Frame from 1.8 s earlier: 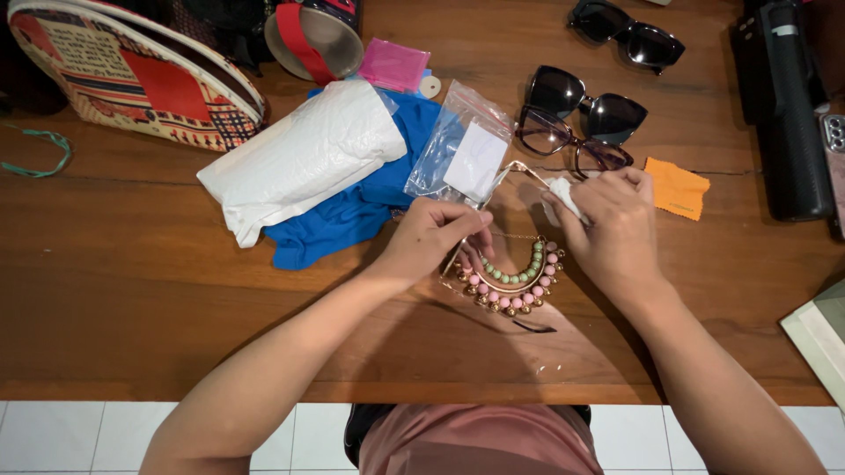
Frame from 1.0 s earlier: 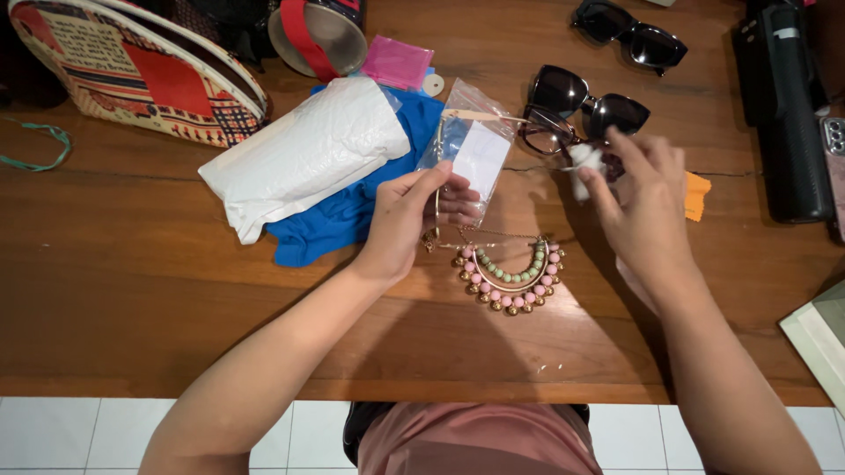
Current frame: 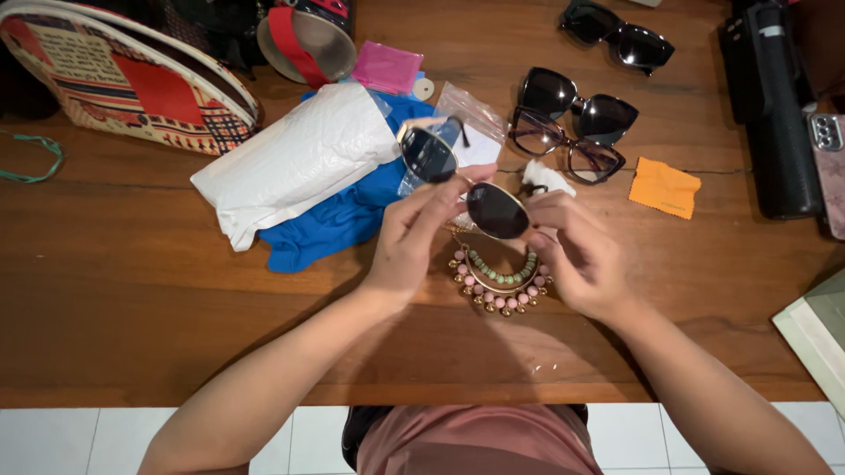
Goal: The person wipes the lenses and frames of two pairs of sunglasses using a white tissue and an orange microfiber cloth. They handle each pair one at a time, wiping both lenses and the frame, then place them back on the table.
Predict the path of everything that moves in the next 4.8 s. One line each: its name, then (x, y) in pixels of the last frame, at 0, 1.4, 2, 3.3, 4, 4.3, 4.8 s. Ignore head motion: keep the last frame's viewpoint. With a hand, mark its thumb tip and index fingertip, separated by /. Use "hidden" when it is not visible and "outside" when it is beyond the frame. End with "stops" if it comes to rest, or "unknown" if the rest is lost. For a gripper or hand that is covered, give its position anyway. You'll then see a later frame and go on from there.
gold-framed oval sunglasses: (463, 182) (547, 186) (516, 170) (521, 170) (526, 173) (528, 174) (521, 172)
left hand: (451, 186)/(486, 171) (485, 224)/(467, 159) (455, 195)/(435, 133) (463, 198)/(447, 141) (467, 203)/(451, 145) (469, 203)/(453, 148) (462, 199)/(444, 140)
right hand: (531, 235)/(529, 223) (647, 203)/(620, 199) (600, 195)/(589, 161) (584, 185)/(589, 147) (594, 186)/(588, 158) (597, 187)/(588, 157) (640, 171)/(583, 159)

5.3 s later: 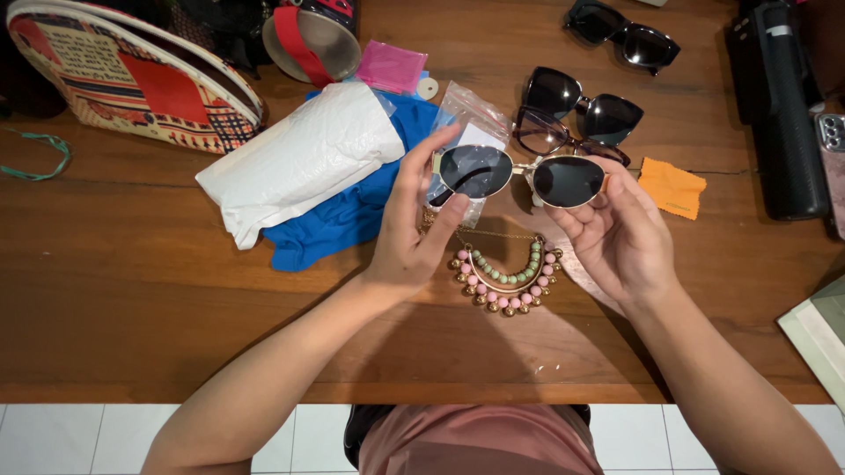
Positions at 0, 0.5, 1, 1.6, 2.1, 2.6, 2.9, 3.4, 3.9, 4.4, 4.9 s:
gold-framed oval sunglasses: (522, 174) (519, 176) (509, 178) (502, 176) (500, 175) (502, 177) (501, 178) (502, 179) (507, 184) (505, 190) (502, 193)
left hand: (463, 203)/(446, 136) (468, 207)/(448, 130) (480, 206)/(444, 127) (470, 203)/(451, 138) (467, 202)/(453, 145) (470, 204)/(457, 155) (471, 203)/(458, 155) (484, 210)/(467, 168) (489, 217)/(477, 164) (489, 218)/(477, 174) (495, 225)/(487, 181)
right hand: (619, 177)/(582, 163) (615, 180)/(580, 165) (603, 184)/(572, 169) (585, 191)/(573, 172) (576, 185)/(545, 178) (585, 183)/(560, 176) (586, 185)/(561, 175) (582, 177)/(555, 177) (579, 175)/(552, 177) (577, 173)/(554, 170) (575, 168)/(552, 166)

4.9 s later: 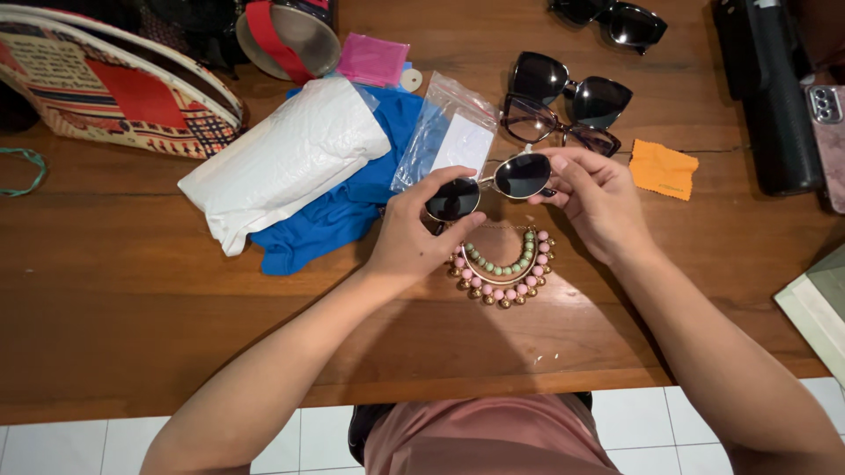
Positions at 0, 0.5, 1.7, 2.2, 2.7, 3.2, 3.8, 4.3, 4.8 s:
gold-framed oval sunglasses: (487, 185) (493, 191) (492, 189) (482, 178) (473, 173) (478, 175) (473, 175) (463, 163) (469, 171)
orange microfiber cloth: (663, 169) (664, 162) (550, 178) (523, 154) (518, 144) (514, 143) (481, 164) (484, 158) (510, 139)
left hand: (481, 218)/(470, 174) (483, 220)/(472, 181) (484, 219)/(470, 180) (479, 213)/(461, 175) (472, 209)/(452, 171) (474, 212)/(455, 171) (470, 208)/(450, 167) (460, 198)/(440, 161) (464, 212)/(451, 175)
right hand: (560, 156)/(537, 155) (666, 143)/(669, 121) (553, 171)/(560, 152) (540, 182)/(534, 138) (514, 208)/(534, 125) (497, 215)/(527, 127) (473, 243)/(490, 153) (477, 244)/(503, 151) (493, 226)/(527, 131)

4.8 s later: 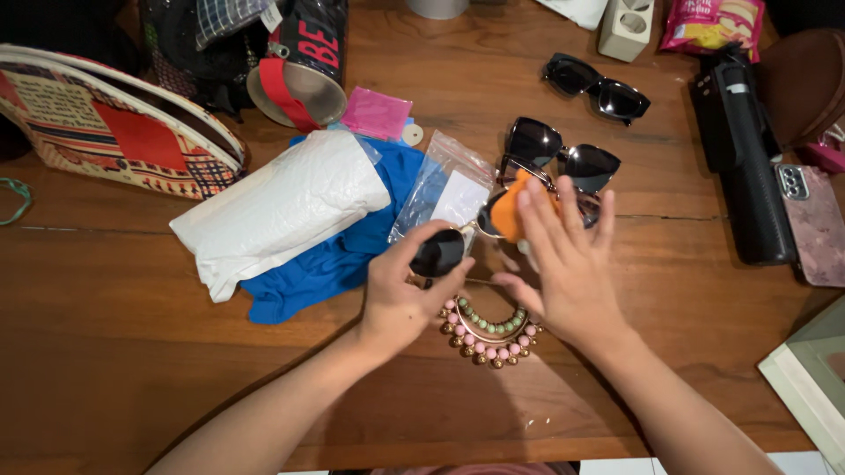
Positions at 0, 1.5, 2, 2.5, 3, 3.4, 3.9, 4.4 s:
orange microfiber cloth: (511, 207) (489, 226) (489, 226) (486, 231) (487, 229) (489, 223) (481, 228) (521, 237)
right hand: (491, 282)/(525, 197) (477, 294)/(487, 223) (480, 294)/(497, 218) (473, 298)/(492, 222) (477, 296)/(493, 220) (478, 291)/(496, 215) (480, 285)/(488, 219) (546, 232)/(519, 208)

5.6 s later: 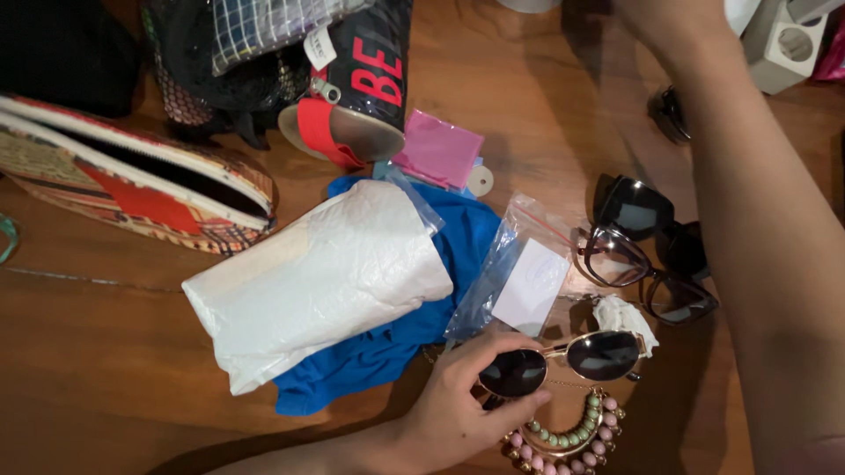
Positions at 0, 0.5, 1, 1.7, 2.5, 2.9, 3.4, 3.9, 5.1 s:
gold-framed oval sunglasses: (557, 359) (553, 366) (543, 361) (501, 289) (498, 284) (495, 277) (508, 289) (498, 280) (490, 277)
orange microfiber cloth: hidden hidden hidden (586, 227) (489, 282) (496, 275) (513, 289) (477, 275) (478, 285)
left hand: (543, 399)/(534, 352) (540, 404)/(530, 357) (534, 399)/(525, 354) (494, 326)/(479, 289) (485, 320)/(480, 276) (483, 320)/(479, 272) (497, 332)/(489, 277) (483, 327)/(471, 263) (478, 326)/(450, 238)

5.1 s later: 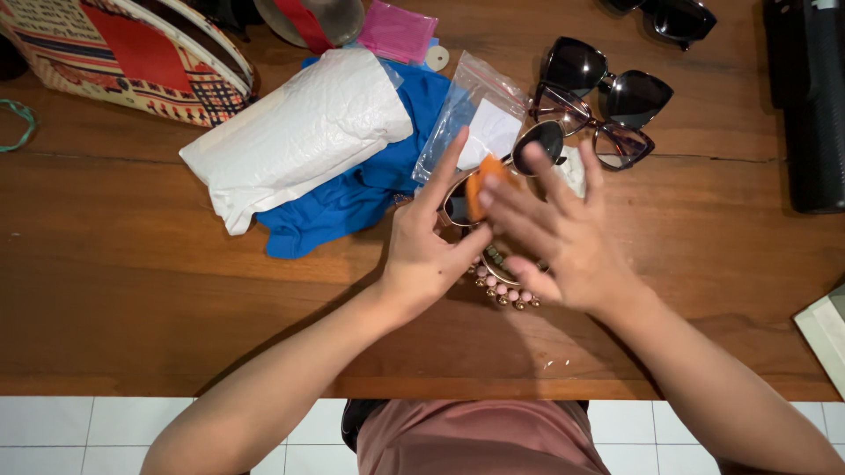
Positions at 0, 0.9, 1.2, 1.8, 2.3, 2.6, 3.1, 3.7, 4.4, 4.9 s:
gold-framed oval sunglasses: (502, 174) (501, 167) (515, 179) (519, 183) (520, 184) (515, 189) (491, 160) (494, 158) (497, 164) (497, 168)
orange microfiber cloth: (487, 186) (501, 168) (512, 182) (524, 171) (544, 164) (528, 167) (508, 139) (537, 128) (501, 145) (505, 148)
left hand: (487, 229)/(460, 129) (494, 216)/(476, 144) (503, 227)/(491, 162) (503, 231)/(498, 176) (505, 236)/(505, 179) (508, 235)/(506, 176) (484, 205)/(473, 152) (486, 207)/(473, 152) (488, 213)/(475, 157) (489, 218)/(477, 164)
right hand: (502, 256)/(485, 194) (508, 212)/(507, 168) (524, 201)/(522, 179) (558, 189)/(544, 173) (568, 178)/(568, 162) (557, 189)/(542, 161) (517, 217)/(528, 145) (534, 203)/(553, 125) (498, 239)/(522, 145) (497, 242)/(526, 140)

